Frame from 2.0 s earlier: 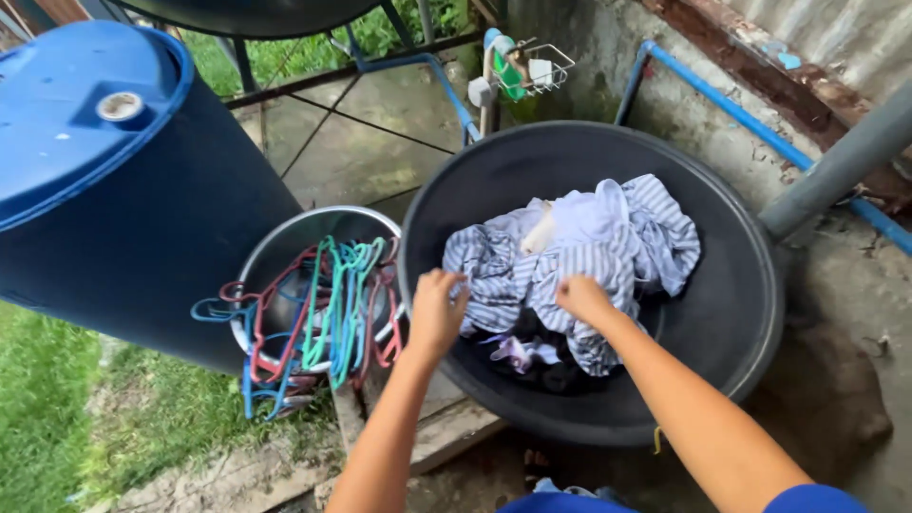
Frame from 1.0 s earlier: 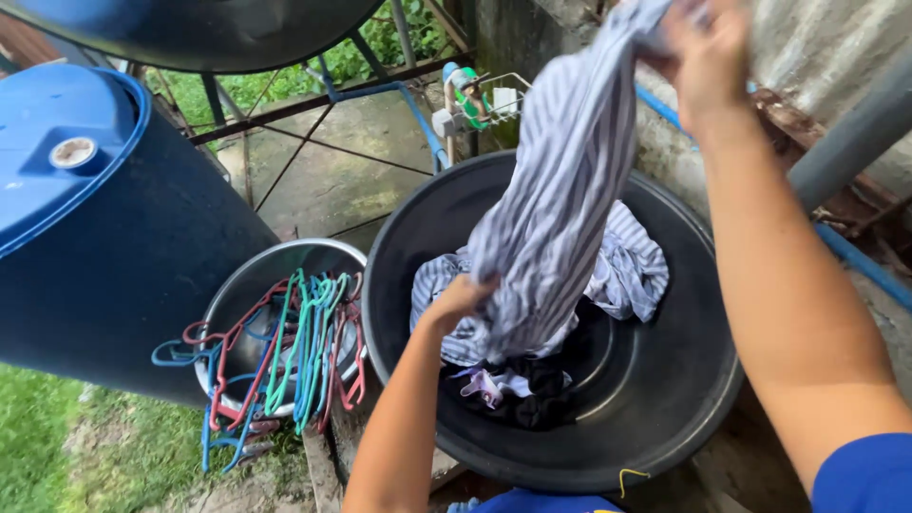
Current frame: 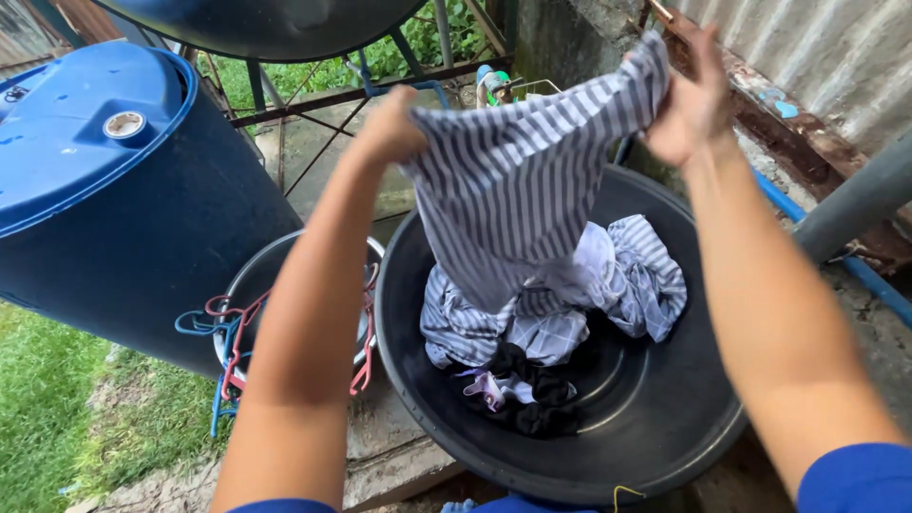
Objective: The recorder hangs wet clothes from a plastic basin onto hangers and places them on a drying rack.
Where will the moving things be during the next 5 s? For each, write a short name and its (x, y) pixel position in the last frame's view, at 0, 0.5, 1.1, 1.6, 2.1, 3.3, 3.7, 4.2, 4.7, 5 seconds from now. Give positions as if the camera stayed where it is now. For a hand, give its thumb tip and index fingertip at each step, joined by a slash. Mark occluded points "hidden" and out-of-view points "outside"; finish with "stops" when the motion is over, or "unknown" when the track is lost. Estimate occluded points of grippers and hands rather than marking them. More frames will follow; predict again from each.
grey and white striped garment: (520, 178) (537, 175) (553, 229) (491, 298) (505, 287) (492, 292) (532, 265) (533, 247) (520, 243) (539, 231)
green plastic hanger: hidden hidden hidden hidden hidden (560, 252) (599, 231) (587, 130) (513, 211) (563, 201)
left hand: (416, 147)/(412, 99) (438, 246)/(435, 237) (420, 217)/(429, 206) (371, 287)/(373, 276) (291, 342)/(295, 334) (461, 324)/(455, 320) (455, 258)/(467, 227) (465, 233)/(521, 195) (419, 219)/(445, 169) (452, 281)/(473, 267)
right hand: (674, 54)/(625, 60) (631, 264)/(622, 253) (692, 192)/(685, 195) (452, 246)/(450, 234) (332, 307)/(336, 311) (530, 272)/(554, 256) (593, 245)/(604, 238) (611, 171)/(596, 170) (540, 222)/(538, 225) (561, 194)/(577, 173)

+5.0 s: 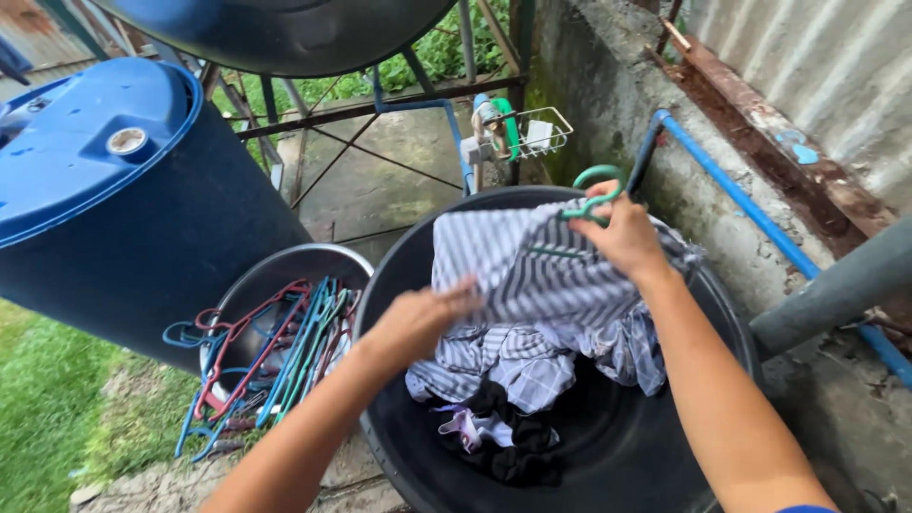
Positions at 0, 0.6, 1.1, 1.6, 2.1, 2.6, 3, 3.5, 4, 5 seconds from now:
grey and white striped garment: (542, 266) (531, 287) (524, 245) (525, 224) (530, 197) (503, 167) (470, 158) (324, 190) outside outside
green plastic hanger: (573, 232) (547, 251) (536, 193) (538, 153) (539, 82) outside outside outside hidden hidden
left hand: (439, 317)/(464, 302) (469, 239)/(467, 232) (449, 191)/(446, 186) (418, 157)/(420, 149) (382, 119)/(368, 85) (285, 46)/(271, 55) outside/(190, 15) outside unknown
right hand: (570, 224)/(591, 202) (620, 250)/(624, 232) (624, 210)/(636, 182) (662, 173)/(654, 156) (713, 75)/(713, 63) outside outside outside unknown

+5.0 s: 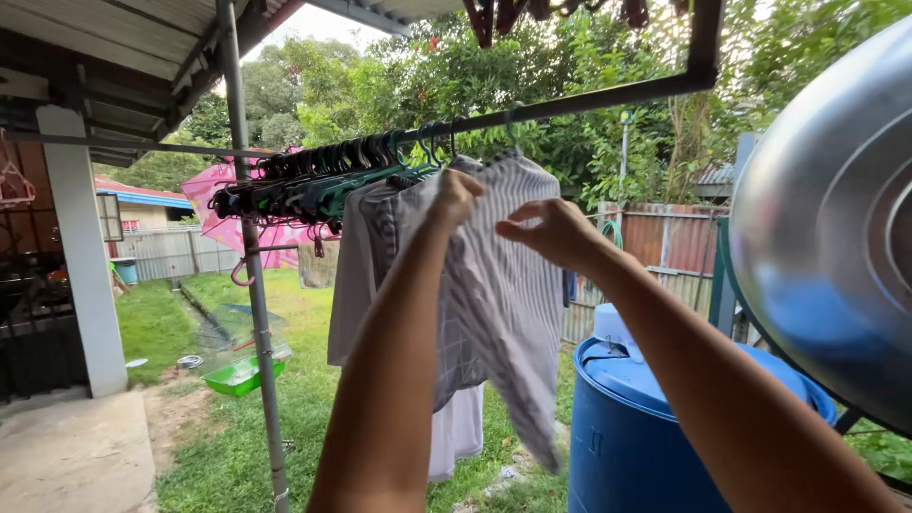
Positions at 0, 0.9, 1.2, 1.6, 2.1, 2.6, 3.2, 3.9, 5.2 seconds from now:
grey and white striped garment: (506, 285) (464, 285) hidden hidden hidden hidden hidden hidden hidden
left hand: (467, 192)/(482, 191) (601, 329)/(607, 320) (813, 486)/(822, 485) outside outside outside outside outside outside
right hand: (496, 232)/(510, 219) (619, 357)/(606, 342) outside/(825, 500) outside outside outside unknown

